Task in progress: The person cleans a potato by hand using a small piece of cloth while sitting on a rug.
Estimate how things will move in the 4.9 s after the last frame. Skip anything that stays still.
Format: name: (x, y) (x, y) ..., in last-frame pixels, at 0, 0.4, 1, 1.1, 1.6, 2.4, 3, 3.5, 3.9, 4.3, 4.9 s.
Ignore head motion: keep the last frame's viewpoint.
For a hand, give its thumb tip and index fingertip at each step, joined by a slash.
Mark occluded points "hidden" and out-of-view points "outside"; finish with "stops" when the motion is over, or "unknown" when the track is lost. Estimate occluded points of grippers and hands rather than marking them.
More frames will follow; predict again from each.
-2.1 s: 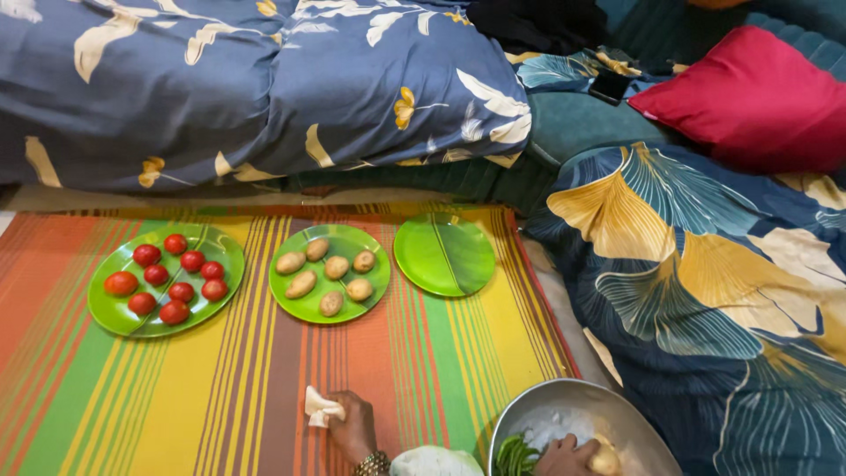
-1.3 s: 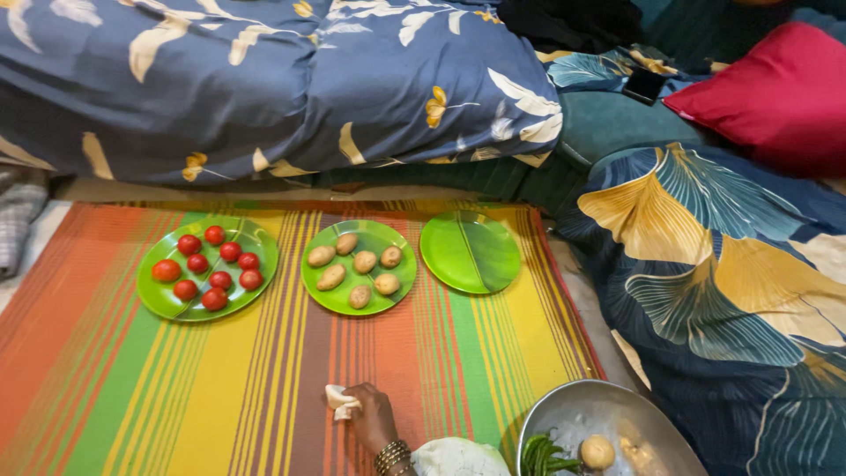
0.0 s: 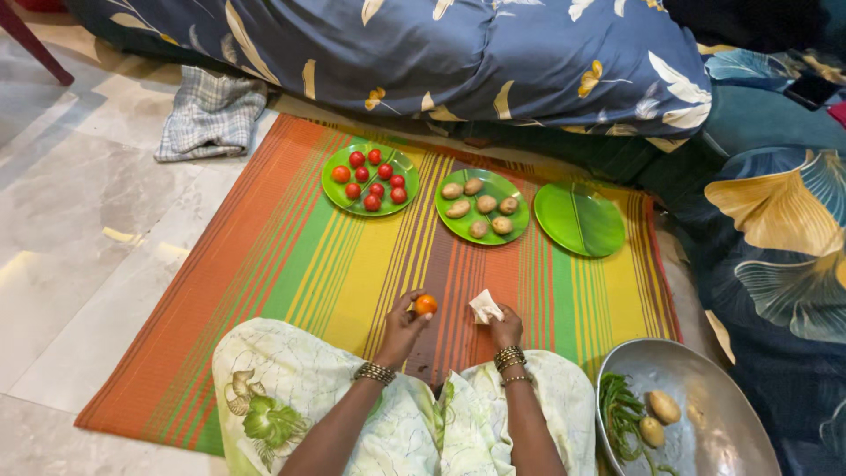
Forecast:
small white cloth: (485, 307) (465, 311) (478, 296) (472, 301) (450, 300) (495, 313) (401, 284) (425, 292) (432, 294) (425, 296) (409, 294)
potato: (664, 406) (664, 406) (673, 393) (674, 391) (682, 379) (412, 300) (413, 300) (413, 300) (414, 300) (414, 303) (420, 306)
orange tomato: (424, 305) (578, 404) (668, 465) (668, 465) (668, 465) (668, 465) (668, 465) (668, 465) hidden hidden hidden
left hand: (432, 318)/(428, 294) (576, 418)/(583, 394) (667, 431)/(678, 424) (670, 433)/(678, 428) (663, 400)/(689, 389) (421, 310)/(411, 286) (395, 286)/(402, 277) (405, 287)/(418, 287) (400, 288)/(414, 285) (409, 288)/(418, 293) (389, 282)/(405, 286)
right hand: (486, 310)/(491, 299) (481, 332)/(482, 322) (481, 322)/(481, 311) (483, 322)/(481, 310) (485, 319)/(483, 309) (503, 310)/(502, 300) (406, 310)/(398, 293) (430, 306)/(427, 297) (436, 311)/(425, 296) (433, 310)/(426, 293) (413, 317)/(408, 297)

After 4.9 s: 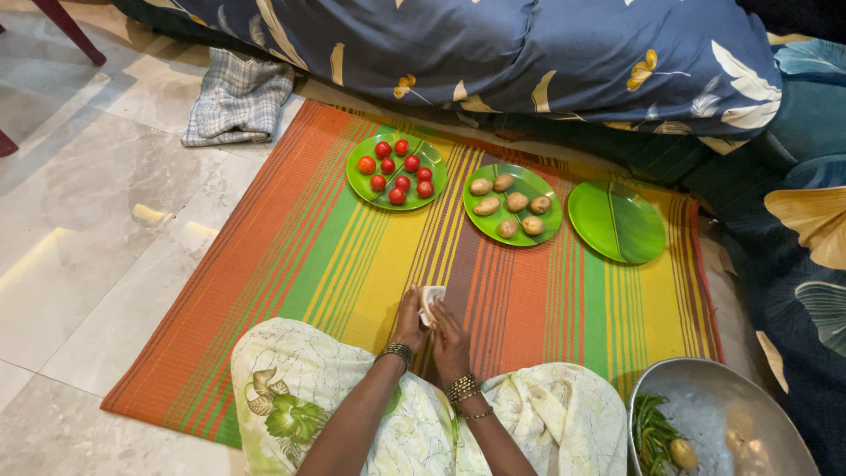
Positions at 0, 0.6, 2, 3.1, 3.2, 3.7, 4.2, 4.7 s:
small white cloth: (431, 300) (453, 301) (446, 303) (450, 299) (460, 299) (445, 303) (434, 309) (439, 306)
left hand: (411, 285)/(427, 290) (439, 299)/(451, 309) (432, 290)/(447, 296) (429, 289)/(448, 297) (435, 292)/(452, 301) (421, 294)/(442, 306) (415, 293)/(434, 306) (422, 293)/(438, 300)
right hand: (435, 324)/(431, 304) (455, 319)/(456, 304) (450, 319)/(445, 304) (448, 315)/(443, 305) (458, 314)/(455, 302) (444, 323)/(439, 311) stops

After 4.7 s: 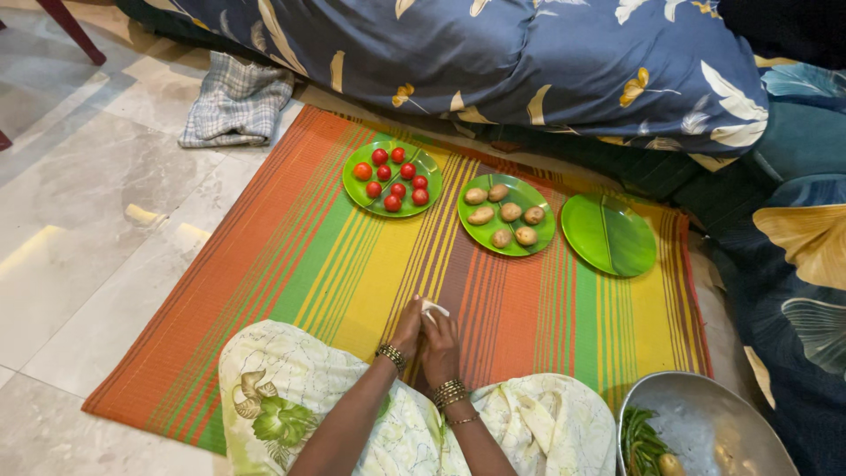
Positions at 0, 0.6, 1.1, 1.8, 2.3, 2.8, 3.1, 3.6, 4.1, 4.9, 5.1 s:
small white cloth: (434, 309) (452, 303) (445, 303) (455, 307) (447, 306) (452, 306) (462, 314) (463, 314) (453, 310) (451, 308) (444, 306)
potato: hidden (440, 310) (443, 314) (447, 320) (441, 313) (435, 305) (447, 311) (451, 318) (448, 325) hidden hidden
left hand: (417, 296)/(432, 304) (439, 313)/(445, 300) (436, 314)/(443, 304) (444, 329)/(448, 306) (446, 325)/(443, 310) (443, 311)/(441, 297) (446, 318)/(446, 298) (450, 324)/(452, 305) (447, 312)/(450, 308) (444, 307)/(447, 322) (431, 298)/(441, 312)
right hand: (434, 329)/(427, 315) (456, 322)/(450, 306) (448, 324)/(438, 309) (461, 329)/(453, 315) (452, 327)/(443, 314) (455, 325)/(448, 309) (462, 326)/(462, 308) (465, 328)/(462, 310) (459, 326)/(454, 310) (454, 329)/(447, 312) (444, 328)/(439, 311)

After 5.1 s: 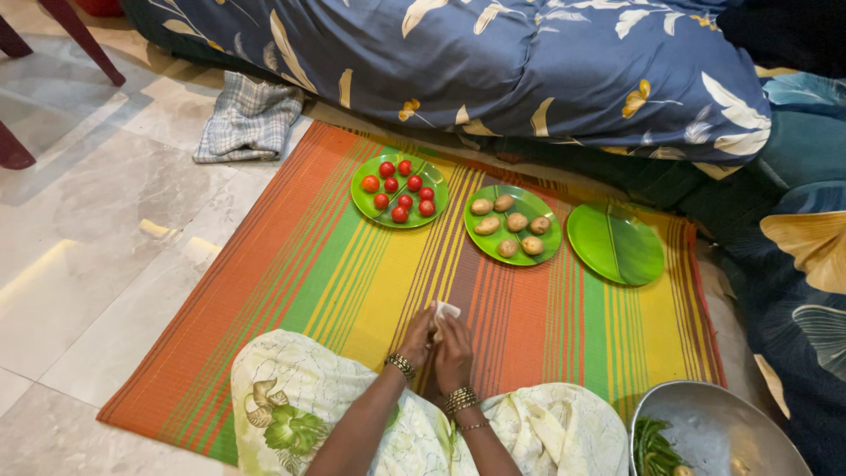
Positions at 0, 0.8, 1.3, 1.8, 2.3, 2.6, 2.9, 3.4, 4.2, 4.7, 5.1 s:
small white cloth: (447, 312) (458, 310) (468, 313) (438, 302) (450, 309) (469, 310) (456, 311) (463, 311) (441, 301) (461, 329) (444, 312)
potato: hidden (449, 326) (432, 312) (441, 316) (451, 321) (457, 323) (443, 305) (451, 319) (452, 318) (452, 317) (426, 314)
left hand: (434, 304)/(443, 318) (444, 317)/(453, 316) (442, 319)/(435, 305) (425, 301)/(443, 308) (442, 317)/(447, 301) (459, 333)/(458, 303) (449, 317)/(448, 297) (450, 324)/(456, 304) (434, 306)/(440, 298) (451, 326)/(448, 301) (436, 326)/(426, 309)
right hand: (447, 334)/(441, 317) (459, 330)/(456, 313) (468, 325)/(477, 309) (439, 329)/(437, 311) (451, 327)/(446, 315) (473, 323)/(469, 310) (458, 323)/(456, 308) (466, 326)/(462, 308) (446, 328)/(437, 308) (454, 331)/(457, 312) (443, 337)/(440, 315)

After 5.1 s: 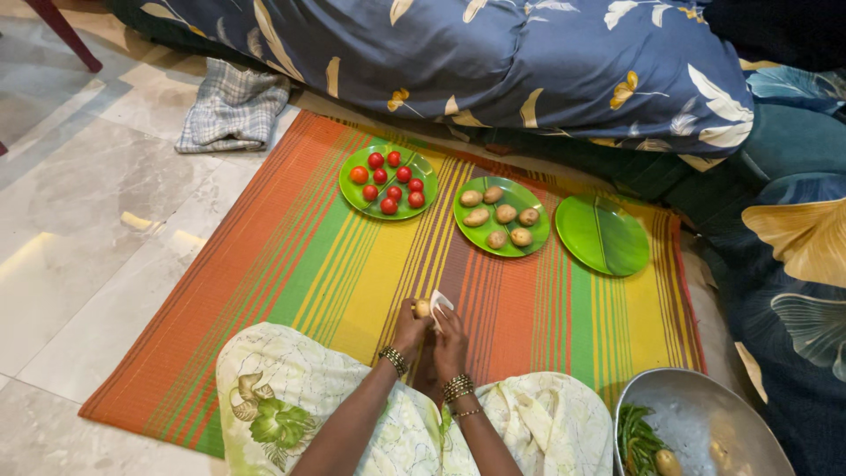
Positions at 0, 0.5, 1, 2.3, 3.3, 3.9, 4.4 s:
left hand: (432, 320)/(423, 303) (436, 320)/(436, 310) (429, 300)/(432, 297) (416, 289)/(434, 297) stops
right hand: (439, 331)/(436, 309) (446, 326)/(439, 314) (446, 326)/(445, 306) (422, 317)/(427, 297) (446, 309)/(453, 296) (446, 311)/(449, 300) (431, 316)/(432, 305)

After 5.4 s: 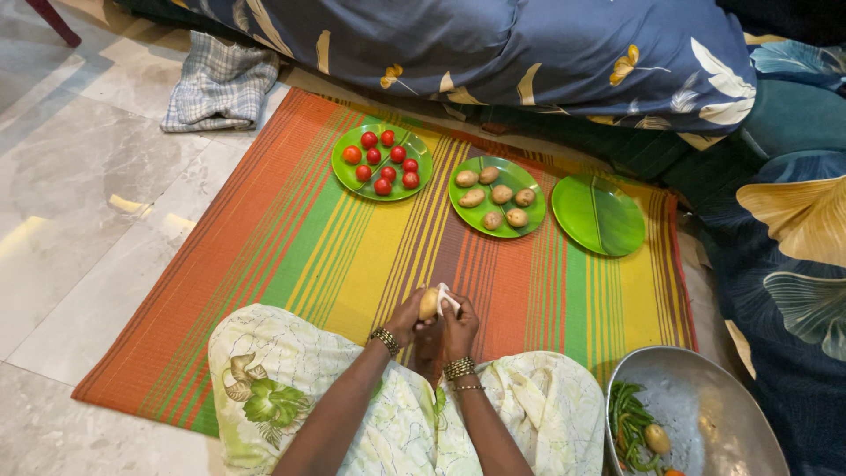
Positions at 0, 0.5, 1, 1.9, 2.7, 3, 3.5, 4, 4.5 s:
small white cloth: (447, 297) (432, 303) (428, 299) (443, 303) (430, 304) (428, 295) (429, 302) (448, 303) (434, 306)
potato: (430, 303) hidden hidden (430, 308) (419, 295) (419, 294) (420, 293) (426, 301) (406, 288)
left hand: (421, 285)/(436, 300) (420, 287)/(432, 299) (413, 281)/(430, 291) (423, 289)/(436, 306) (414, 288)/(426, 290) (416, 287)/(425, 288) (413, 283)/(425, 285) (431, 290)/(430, 288) (427, 294)/(410, 281)
right hand: (442, 302)/(444, 294) (430, 313)/(430, 305) (427, 309)/(429, 298) (443, 304)/(444, 299) (432, 310)/(431, 307) (430, 306)/(427, 303) (432, 311)/(430, 306) (458, 303)/(456, 296) (462, 296)/(437, 296)

